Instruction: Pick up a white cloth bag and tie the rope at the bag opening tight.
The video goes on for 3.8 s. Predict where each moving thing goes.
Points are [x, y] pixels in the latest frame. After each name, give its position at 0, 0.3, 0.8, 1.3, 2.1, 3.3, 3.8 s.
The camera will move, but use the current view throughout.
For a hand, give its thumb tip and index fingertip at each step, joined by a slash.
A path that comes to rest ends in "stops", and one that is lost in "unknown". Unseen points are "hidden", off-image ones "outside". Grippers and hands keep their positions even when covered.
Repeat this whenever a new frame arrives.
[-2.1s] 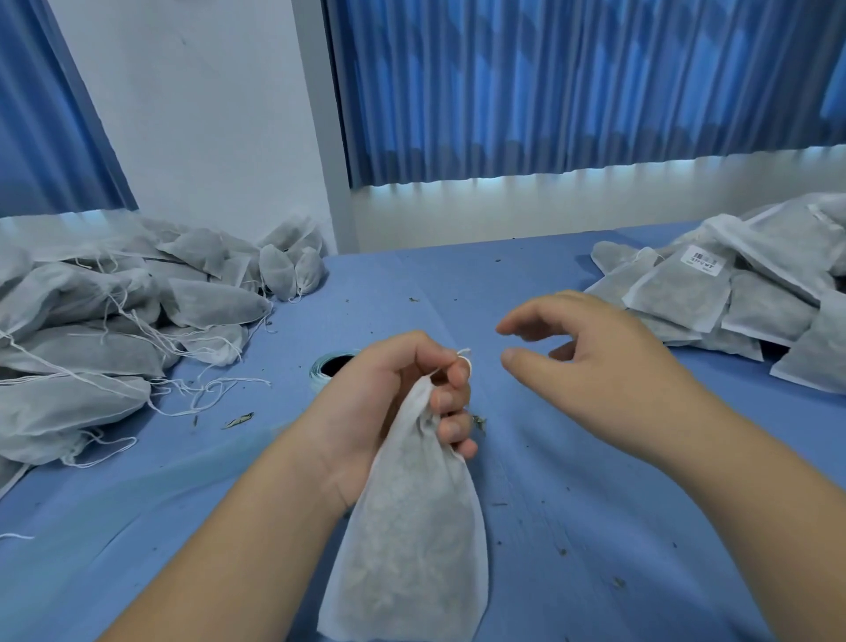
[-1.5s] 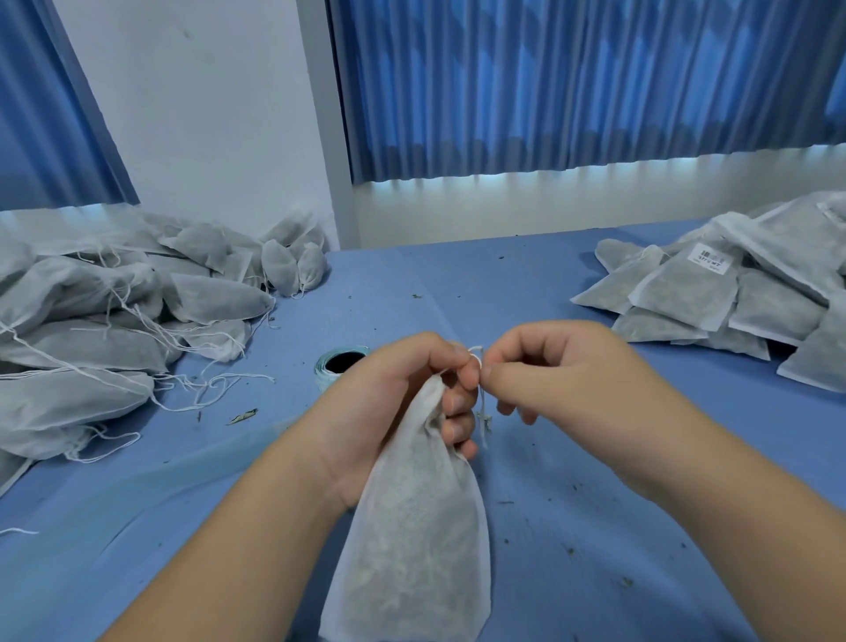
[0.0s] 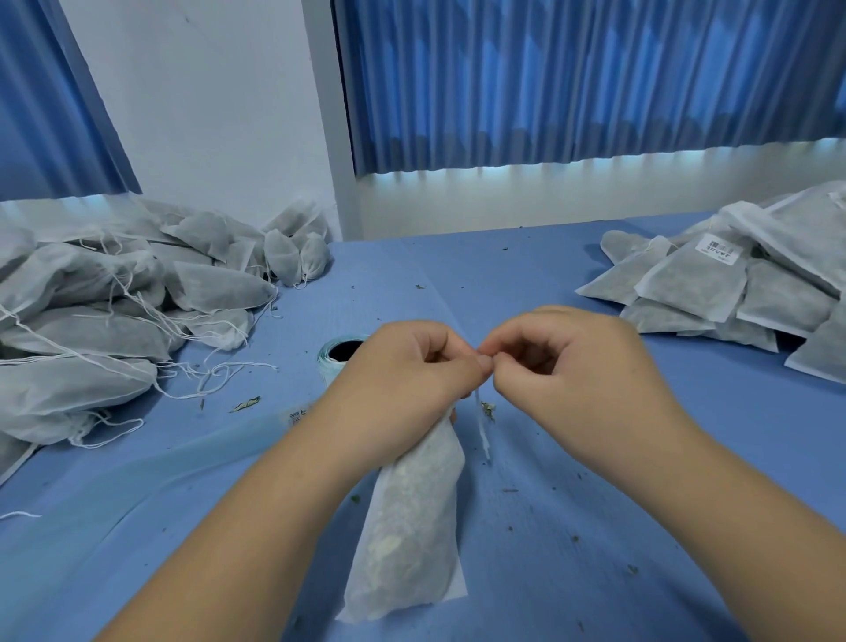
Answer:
white cloth drawstring bag: [407, 523] [420, 530] [419, 509] [407, 523] [411, 507] [401, 500] [397, 500]
left hand: [491, 358]/[476, 384] [485, 356]/[482, 381] [490, 339]/[495, 362] [497, 353]/[492, 376] [494, 339]/[483, 367] [495, 355]/[484, 375] [489, 354]/[486, 375]
right hand: [493, 364]/[473, 366] [493, 374]/[484, 384] [496, 363]/[492, 384] [491, 361]/[495, 384] [482, 348]/[480, 369] [544, 317]/[569, 325] [538, 310]/[561, 327]

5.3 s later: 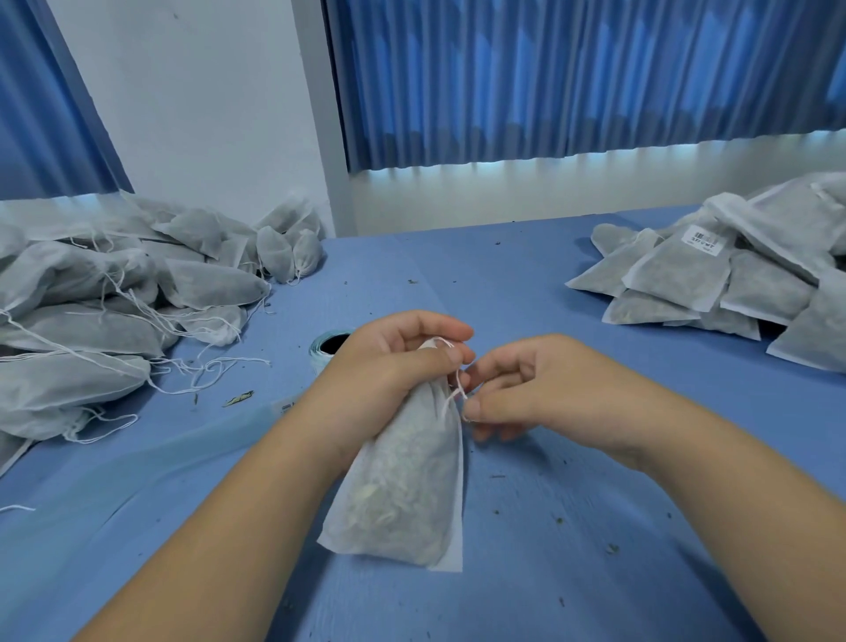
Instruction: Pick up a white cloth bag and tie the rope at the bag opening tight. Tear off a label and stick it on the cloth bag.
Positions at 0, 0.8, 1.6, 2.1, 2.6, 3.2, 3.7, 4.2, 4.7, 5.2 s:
white cloth drawstring bag: [403, 477] [439, 465] [445, 403] [197, 492] [209, 509] [212, 511] [217, 508] [218, 513] [214, 512] [289, 504]
white barcode label: [291, 409] [291, 409] [291, 409] [291, 409] [291, 407] [296, 418] [297, 417] [318, 428] [335, 409] [323, 390]
left hand: [465, 359]/[477, 341] [473, 402]/[465, 414] [452, 358]/[453, 344] [180, 458]/[188, 430] [167, 467]/[170, 452] [167, 463]/[173, 448] [169, 464]/[176, 451] [166, 465]/[172, 457] [181, 467]/[185, 448] [279, 436]/[286, 407]
right hand: [460, 411]/[452, 398] [535, 303]/[529, 299] [456, 376]/[426, 301] [381, 415]/[354, 401] [279, 411]/[272, 411] [306, 420]/[279, 422] [303, 418]/[280, 416] [322, 424]/[312, 410] [350, 412]/[316, 394] [331, 413]/[299, 367]

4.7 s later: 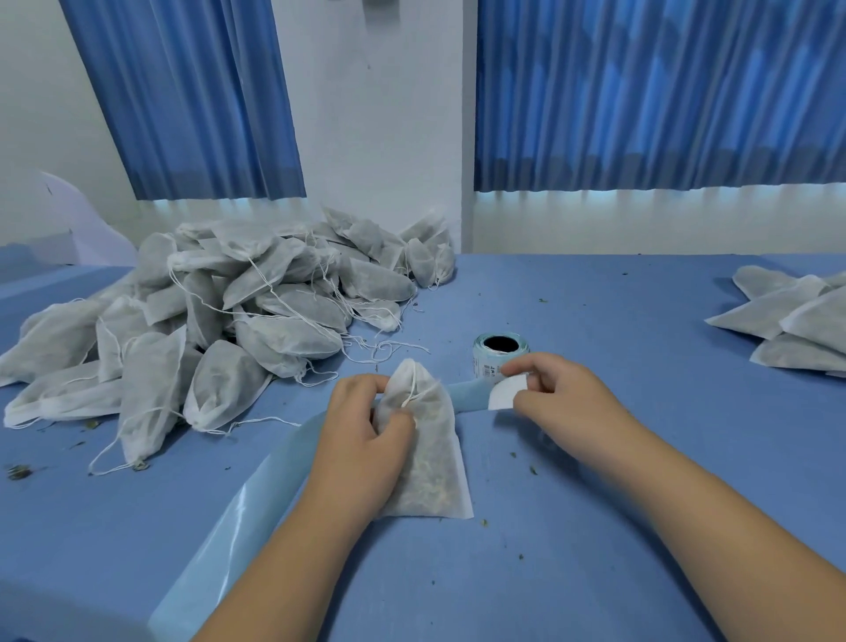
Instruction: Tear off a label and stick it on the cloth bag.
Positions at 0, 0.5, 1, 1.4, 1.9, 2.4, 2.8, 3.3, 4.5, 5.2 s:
white cloth drawstring bag: [423, 447] [486, 451] [618, 399] [616, 401] [610, 401] [613, 392] [634, 397] [675, 388] hidden hidden
white barcode label: [508, 392] [532, 369] [640, 322] [618, 333] [607, 359] [618, 361] [626, 368] [668, 364] hidden hidden
left hand: [401, 410]/[409, 396] [478, 400]/[490, 379] [621, 368]/[628, 338] [617, 372]/[626, 354] [612, 364]/[624, 358] [610, 353]/[616, 350] [629, 358]/[636, 358] [673, 333]/[666, 357] outside [488, 345]/[499, 342]
right hand: [521, 396]/[498, 376] [545, 384]/[517, 349] [651, 337]/[647, 301] [638, 344]/[619, 337] [641, 367]/[613, 365] [606, 375]/[637, 344] [644, 360]/[614, 367] [674, 357]/[675, 350] outside [548, 346]/[525, 327]

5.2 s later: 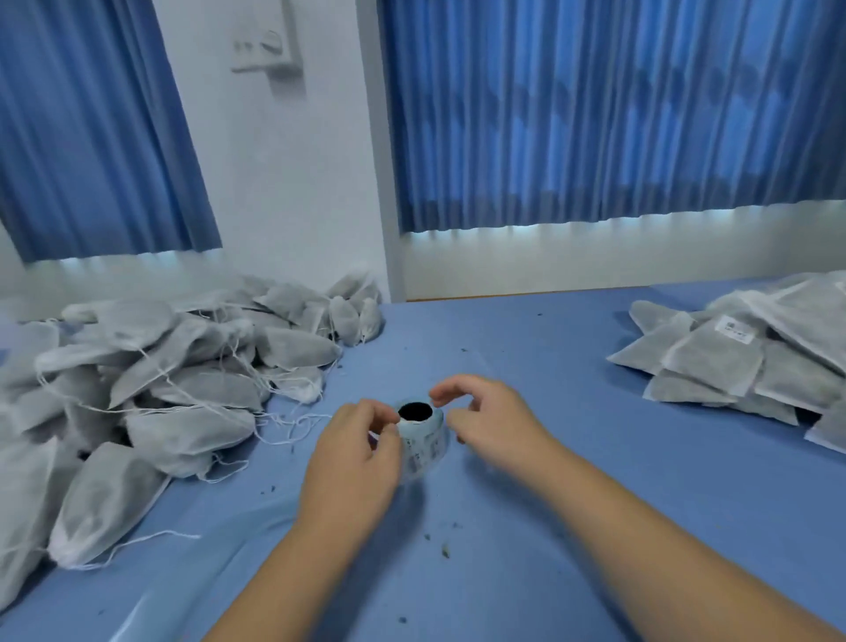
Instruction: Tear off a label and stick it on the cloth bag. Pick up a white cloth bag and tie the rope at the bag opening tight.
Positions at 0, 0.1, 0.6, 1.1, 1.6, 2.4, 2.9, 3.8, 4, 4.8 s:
white cloth drawstring bag: [189, 434] [189, 434] [189, 434] [215, 429] [305, 336] [422, 466] [454, 511] [459, 502] [461, 509] [452, 524]
left hand: [391, 424]/[401, 421] [381, 462]/[379, 441] [295, 461]/[301, 470] [184, 452]/[180, 424] [261, 353]/[267, 358] [562, 398]/[546, 376] [544, 423]/[531, 431] [518, 418]/[529, 439] [546, 443]/[557, 463] [515, 425]/[508, 436]
right hand: [453, 415]/[428, 400] [434, 436]/[403, 413] [417, 433]/[399, 414] [395, 448]/[379, 422] [409, 411]/[395, 385] [524, 417]/[506, 421] [551, 425]/[551, 439] [529, 428]/[530, 449] [549, 414]/[547, 435] [513, 421]/[517, 440]

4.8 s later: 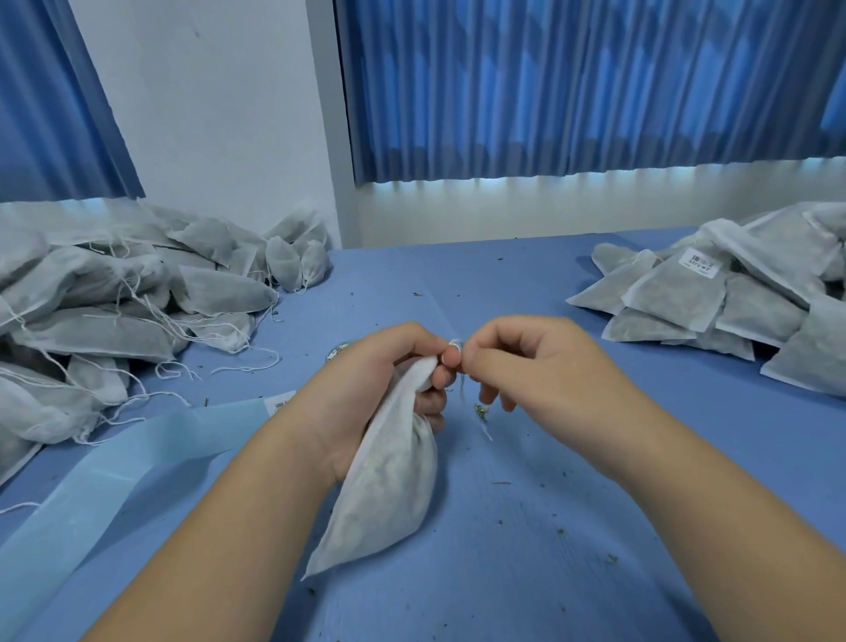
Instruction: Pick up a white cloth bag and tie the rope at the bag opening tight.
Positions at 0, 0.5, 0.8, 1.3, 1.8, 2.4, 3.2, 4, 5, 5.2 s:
white cloth drawstring bag: [386, 477] [383, 491] [394, 485] [402, 479] [417, 488] [409, 490] [403, 484] [417, 492] [414, 491] [403, 481]
left hand: [455, 357]/[447, 370] [462, 377]/[457, 393] [469, 381]/[463, 385] [459, 359]/[458, 370] [464, 350]/[454, 373] [464, 356]/[474, 390] [459, 358]/[465, 380] [470, 348]/[473, 373] [462, 344]/[464, 368] [442, 334]/[444, 360]
right hand: [455, 354]/[459, 376] [459, 372]/[468, 390] [466, 374]/[472, 389] [451, 354]/[467, 345] [470, 359]/[459, 370] [474, 367]/[472, 356] [468, 356]/[474, 360] [491, 352]/[491, 371] [503, 321]/[510, 326] [507, 330]/[515, 350]

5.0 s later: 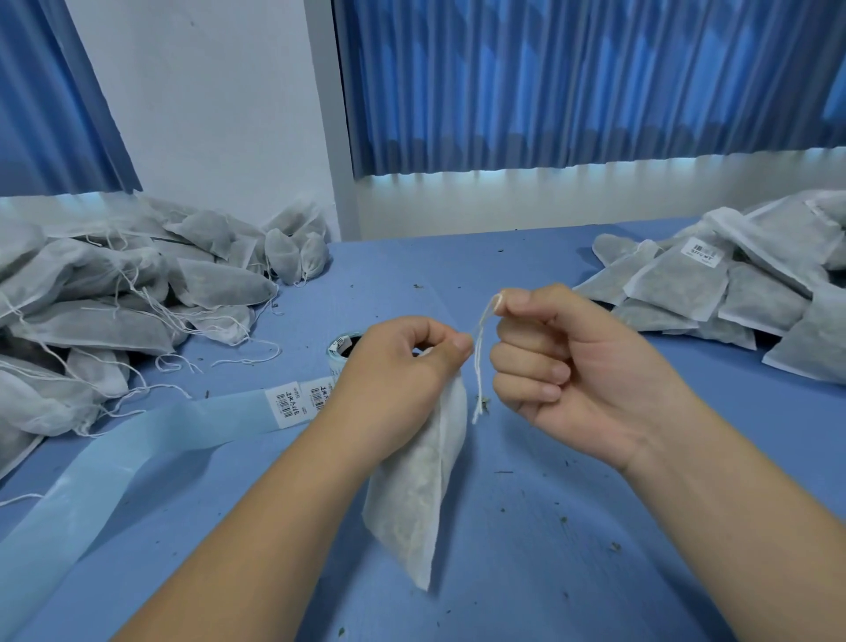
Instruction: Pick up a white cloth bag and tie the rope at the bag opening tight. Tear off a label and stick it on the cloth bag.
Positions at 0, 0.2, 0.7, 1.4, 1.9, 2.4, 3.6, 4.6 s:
white cloth drawstring bag: [416, 479] [406, 469] [403, 471] [470, 469] [452, 400] [455, 391] [210, 452] [231, 448]
left hand: [464, 333]/[466, 357] [443, 323]/[446, 349] [441, 330]/[441, 351] [484, 420]/[496, 425] [459, 342]/[456, 358] [450, 323]/[467, 352] [171, 408]/[168, 425] [198, 399]/[185, 425]
right hand: [506, 308]/[513, 313] [510, 318]/[518, 337] [481, 354]/[536, 353] [548, 302]/[580, 300] [466, 371]/[456, 375] [464, 359]/[433, 349] [288, 404]/[274, 359] [264, 414]/[274, 404]

